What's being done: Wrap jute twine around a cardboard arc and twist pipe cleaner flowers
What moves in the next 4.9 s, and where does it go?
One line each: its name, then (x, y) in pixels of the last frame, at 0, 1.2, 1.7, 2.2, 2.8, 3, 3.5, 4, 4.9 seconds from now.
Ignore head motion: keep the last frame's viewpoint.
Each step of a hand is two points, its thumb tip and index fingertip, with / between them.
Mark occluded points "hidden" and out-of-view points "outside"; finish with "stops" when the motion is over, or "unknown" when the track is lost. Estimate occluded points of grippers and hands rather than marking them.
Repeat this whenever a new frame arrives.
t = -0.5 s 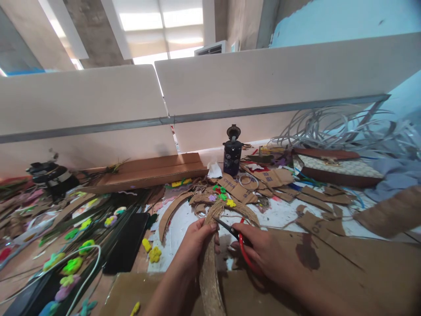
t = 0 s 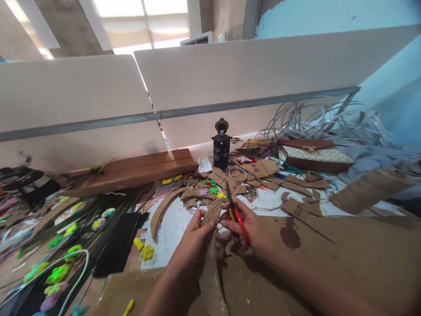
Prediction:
twine-covered cardboard crescent: (210, 241) (214, 237) (214, 237) (189, 238) (203, 221) (208, 197) (200, 192) (201, 195) (211, 201)
red and yellow handled scissors: (234, 213) (238, 212) hidden hidden (277, 232) stops
left hand: (221, 221)/(216, 216) (224, 220)/(220, 213) (221, 221)/(216, 214) (201, 213)/(194, 213) (212, 220)/(206, 207) (207, 217)/(204, 214) (194, 210)/(191, 211) (198, 215)/(193, 213) (205, 219)/(202, 216)

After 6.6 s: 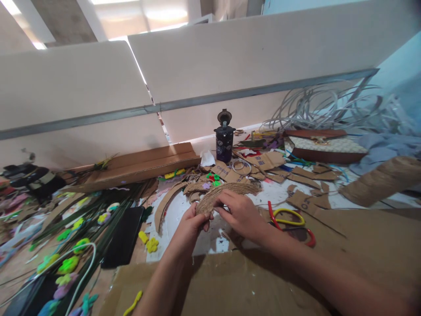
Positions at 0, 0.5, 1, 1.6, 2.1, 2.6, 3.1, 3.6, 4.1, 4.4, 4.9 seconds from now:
left hand: (212, 215)/(209, 213) (211, 216)/(209, 212) (210, 212)/(207, 208) (211, 212)/(208, 208) (215, 214)/(211, 209) (218, 215)/(214, 213) (220, 216)/(214, 219) (221, 216)/(216, 219) (222, 217)/(215, 219) (221, 216)/(215, 218) (218, 216)/(216, 212)
right hand: (218, 207)/(217, 210) (218, 207)/(218, 211) (218, 205)/(217, 203) (213, 213)/(208, 209) (216, 206)/(215, 208) (217, 206)/(219, 211) (216, 208)/(219, 213) (216, 212)/(219, 214) (218, 211)/(220, 215) (217, 211)/(220, 214) (216, 211)/(216, 211)

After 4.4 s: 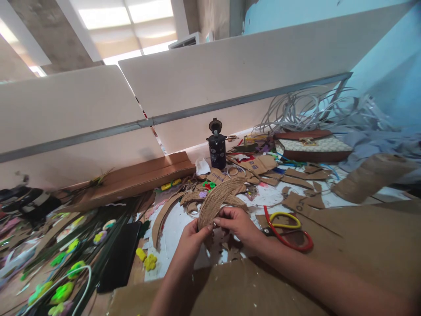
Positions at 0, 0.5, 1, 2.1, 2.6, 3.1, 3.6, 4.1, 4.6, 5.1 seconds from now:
twine-covered cardboard crescent: (210, 206) (209, 209) (208, 212) (208, 215) stops

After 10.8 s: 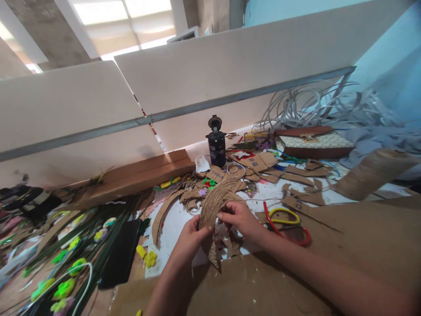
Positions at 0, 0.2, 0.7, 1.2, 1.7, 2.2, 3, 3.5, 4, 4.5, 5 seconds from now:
twine-covered cardboard crescent: (208, 214) (208, 216) (204, 223) (208, 225) (217, 226) (219, 229) (218, 230) (218, 230) (219, 233) (218, 237) (220, 239)
left hand: (218, 226)/(215, 220) (218, 225)/(212, 216) (214, 232)/(214, 223) (220, 232)/(216, 228) (231, 234)/(229, 225) (233, 234)/(231, 225) (235, 232)/(230, 230) (236, 231)/(229, 229) (234, 230)/(228, 226) (232, 231)/(227, 228) (236, 232)/(231, 231)
right hand: (217, 216)/(218, 218) (216, 222)/(218, 223) (259, 222)/(254, 224) (274, 235)/(269, 241) (229, 230)/(227, 231) (229, 229)/(230, 230) (229, 230)/(230, 233) (230, 228)/(230, 230) stops

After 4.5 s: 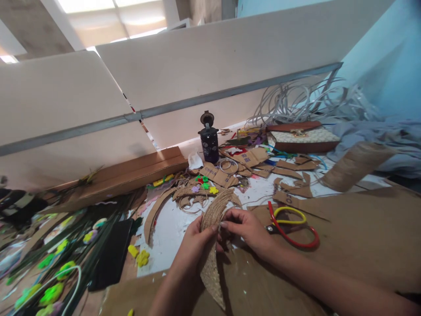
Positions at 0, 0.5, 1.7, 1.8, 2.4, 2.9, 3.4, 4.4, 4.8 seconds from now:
twine-covered cardboard crescent: (209, 233) (211, 236) (212, 233) (212, 235) (209, 246) (210, 246) (213, 250) (213, 248) (209, 255)
left hand: (223, 227)/(218, 224) (227, 228)/(222, 227) (228, 229)/(223, 225) (227, 227)/(221, 222) (225, 227)/(221, 224) (226, 229)/(223, 225) (232, 230)/(227, 227) (227, 227)/(222, 223) (226, 228)/(222, 224)

